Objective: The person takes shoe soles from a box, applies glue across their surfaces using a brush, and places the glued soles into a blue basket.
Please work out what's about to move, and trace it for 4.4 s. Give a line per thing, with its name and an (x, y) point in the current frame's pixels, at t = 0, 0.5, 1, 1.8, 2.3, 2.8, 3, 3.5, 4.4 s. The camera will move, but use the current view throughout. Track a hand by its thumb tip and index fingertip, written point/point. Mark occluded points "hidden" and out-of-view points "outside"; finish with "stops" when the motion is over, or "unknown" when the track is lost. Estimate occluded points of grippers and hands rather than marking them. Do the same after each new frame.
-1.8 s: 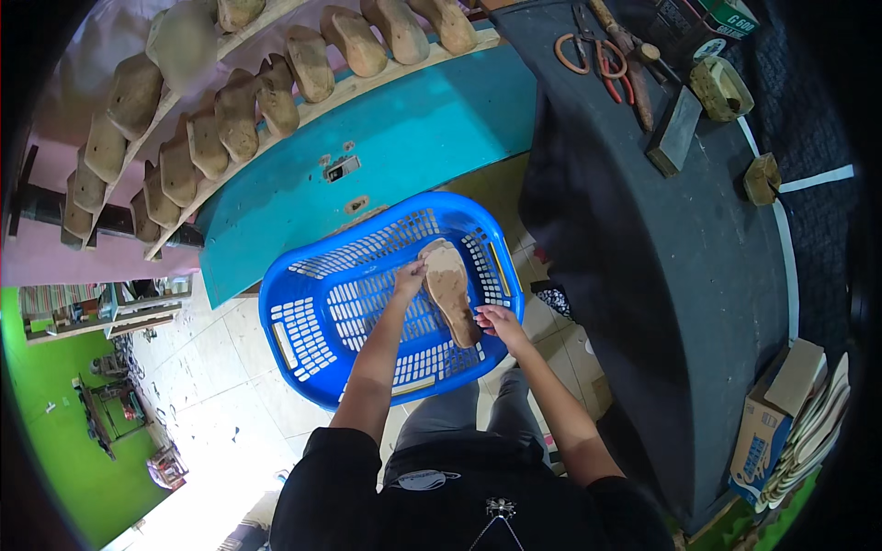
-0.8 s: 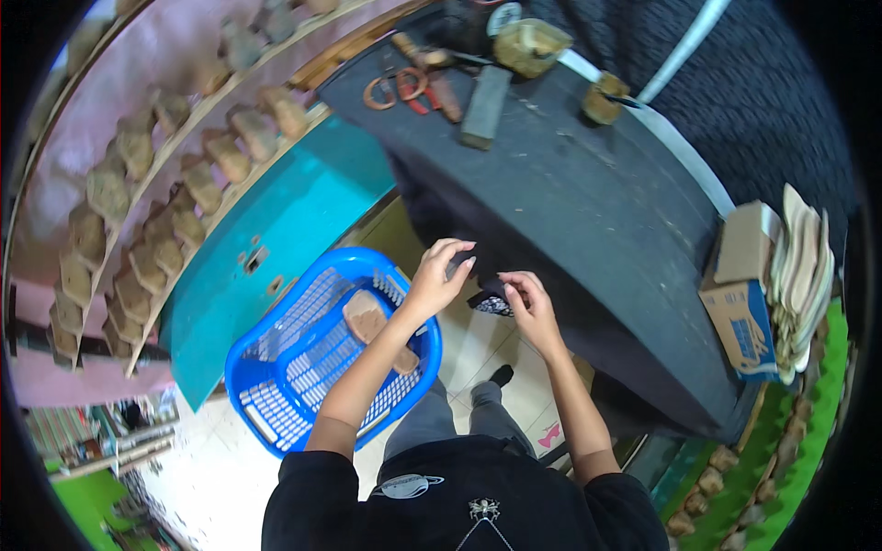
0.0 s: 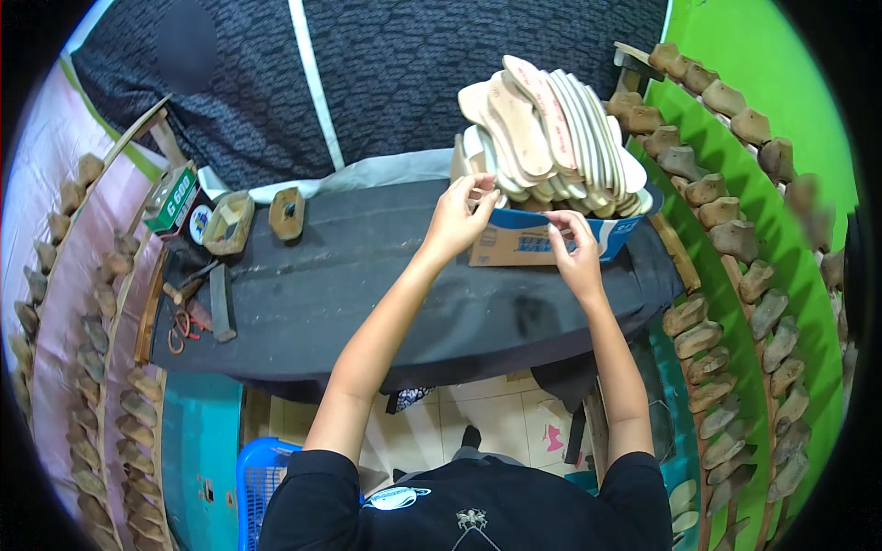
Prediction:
pink shoe sole with red print: (546, 116) (548, 111) (546, 112) (530, 106) (546, 110) (539, 101) (511, 106) (352, 196) (313, 279)
left hand: (495, 194)/(492, 178) (542, 129)/(523, 110) (537, 123)/(515, 107) (520, 103)/(503, 98) (532, 115)/(506, 102) (504, 91)/(504, 90) (434, 89)/(466, 87) (274, 191)/(291, 174) (272, 289)/(278, 282)
right hand: (554, 228)/(551, 217) (577, 180)/(580, 165) (567, 179)/(573, 160) (570, 171)/(579, 153) (538, 156)/(578, 123) (543, 163)/(579, 127) (526, 176)/(560, 135) (413, 255)/(418, 197) (302, 224)/(300, 199)

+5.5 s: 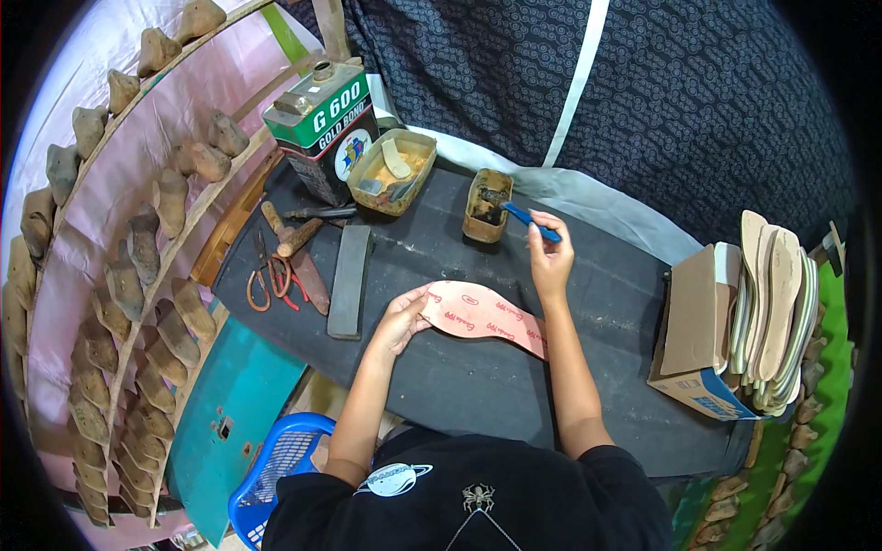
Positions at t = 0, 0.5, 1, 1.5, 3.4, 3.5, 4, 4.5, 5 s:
blue-handled glue brush: (524, 218) (500, 312) (471, 343) (475, 348) (533, 342) (537, 342) (521, 337) (491, 331) (537, 337)
right hand: (534, 227)/(537, 220) (527, 326)/(531, 318) (492, 358)/(497, 350) (497, 366)/(503, 357) (543, 339)/(549, 335) (547, 338)/(554, 334) (535, 335)/(541, 330) (508, 341)/(516, 329) (558, 329)/(562, 327)

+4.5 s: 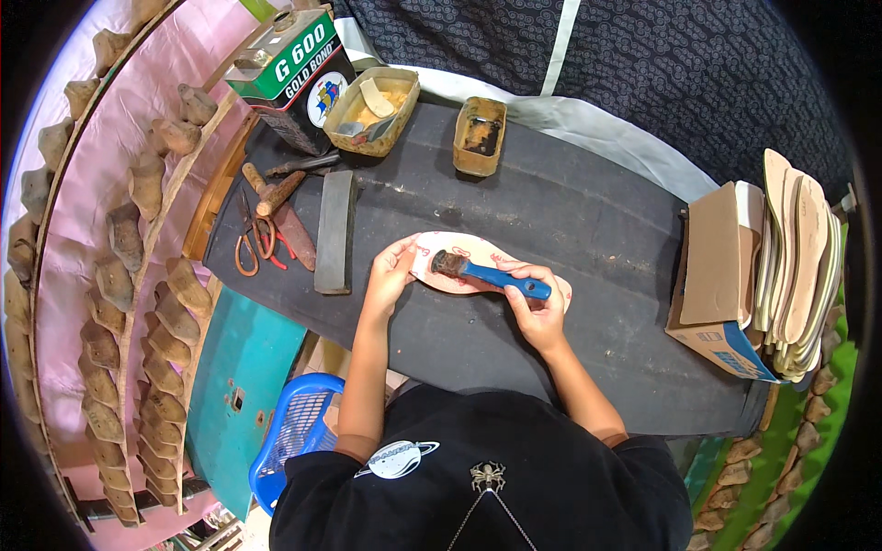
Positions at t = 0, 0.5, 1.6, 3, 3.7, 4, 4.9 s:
blue-handled glue brush: (491, 275) (543, 281) (523, 265) (506, 221) (563, 161) (510, 126) (557, 208)
right hand: (511, 287)/(519, 273) (566, 272)/(571, 270) (549, 263)/(554, 261) (526, 205)/(528, 207) (582, 156)/(585, 157) (518, 128)/(526, 124) (595, 212)/(593, 200)

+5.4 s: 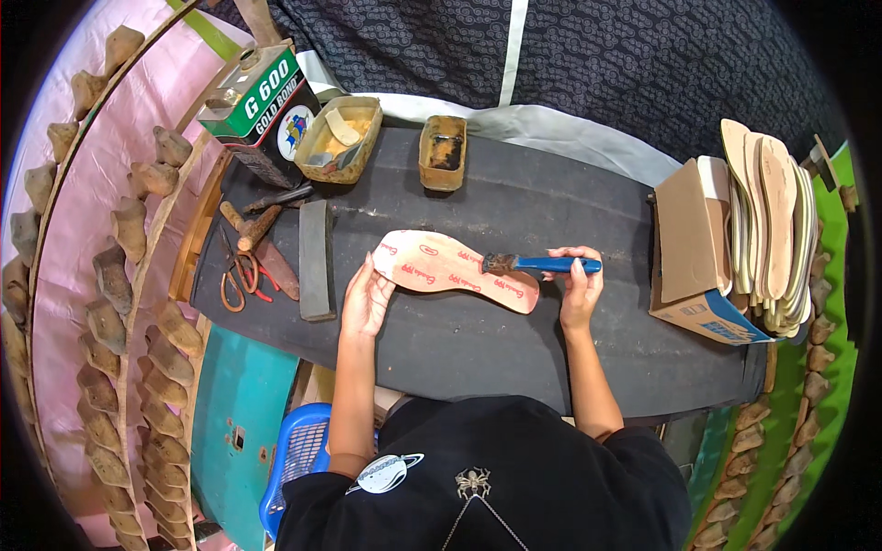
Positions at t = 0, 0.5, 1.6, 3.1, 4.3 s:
blue-handled glue brush: (542, 263) (570, 282) (572, 273) (559, 300) (544, 317)
right hand: (577, 262)/(574, 252) (602, 267)/(597, 266) (604, 258)/(598, 259) (555, 289)/(564, 299) (538, 310)/(546, 321)

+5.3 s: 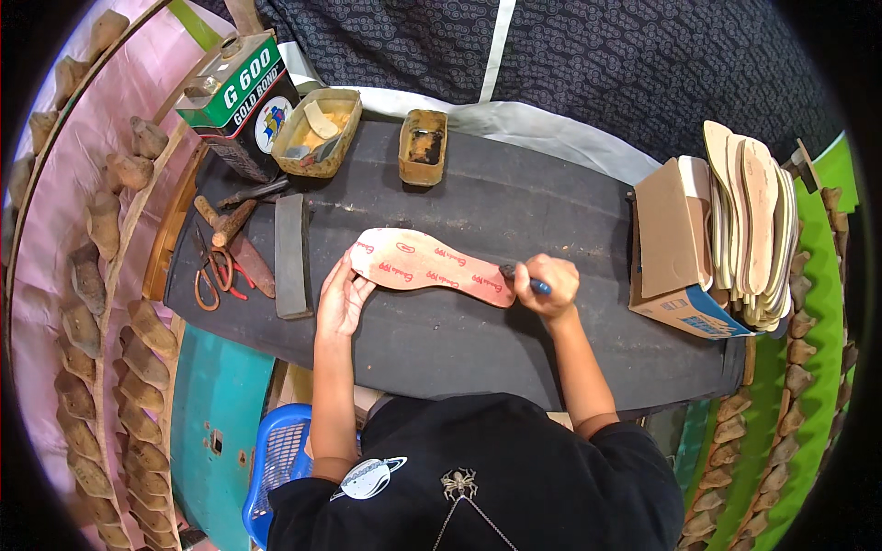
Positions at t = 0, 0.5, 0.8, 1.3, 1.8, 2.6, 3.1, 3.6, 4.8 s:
blue-handled glue brush: (525, 280) (514, 276) (482, 308) (497, 271) (497, 266) (518, 261) (497, 280) (532, 286) (448, 141)
right hand: (516, 268)/(527, 284) (507, 260)/(519, 276) (473, 295)/(484, 307) (488, 254)/(498, 269) (508, 228)/(511, 248) (541, 230)/(536, 246) (485, 284)/(501, 279) (551, 289)/(542, 283) (474, 129)/(475, 138)

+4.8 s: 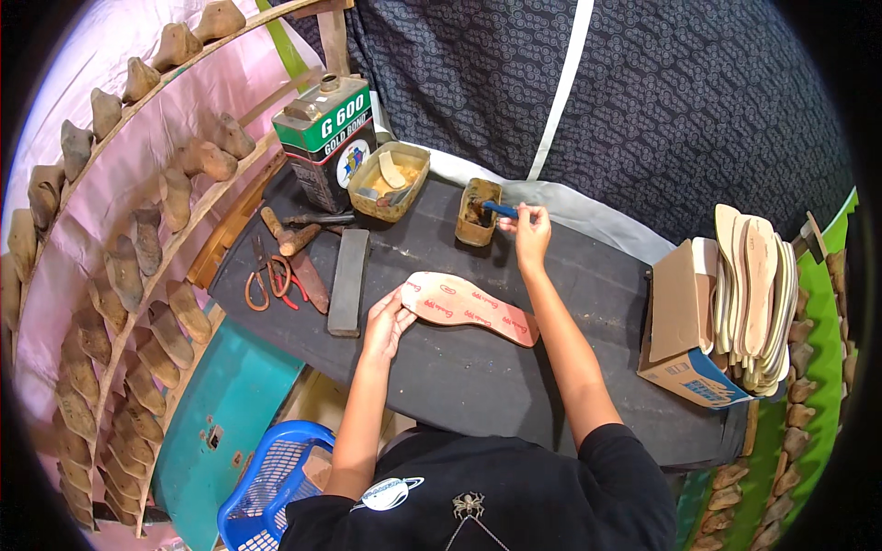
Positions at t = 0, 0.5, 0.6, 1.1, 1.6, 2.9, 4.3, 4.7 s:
pink shoe sole with red print: (470, 304) (465, 298) (463, 299) (410, 379) (373, 497) (346, 476) (351, 483) (351, 483)
left hand: (399, 294)/(408, 285) (393, 287)/(403, 281) (387, 290)/(398, 284) (315, 395)/(329, 379) (301, 521)/(305, 506) (303, 463)/(310, 460) (391, 429)/(392, 411) (613, 397)/(625, 376)
right hand: (524, 203)/(523, 211) (529, 217)/(532, 208) (535, 219)/(544, 208) (450, 309)/(447, 304) (340, 460)/(332, 458) (356, 467)/(354, 466) (431, 441)/(424, 437) (647, 422)/(642, 415)

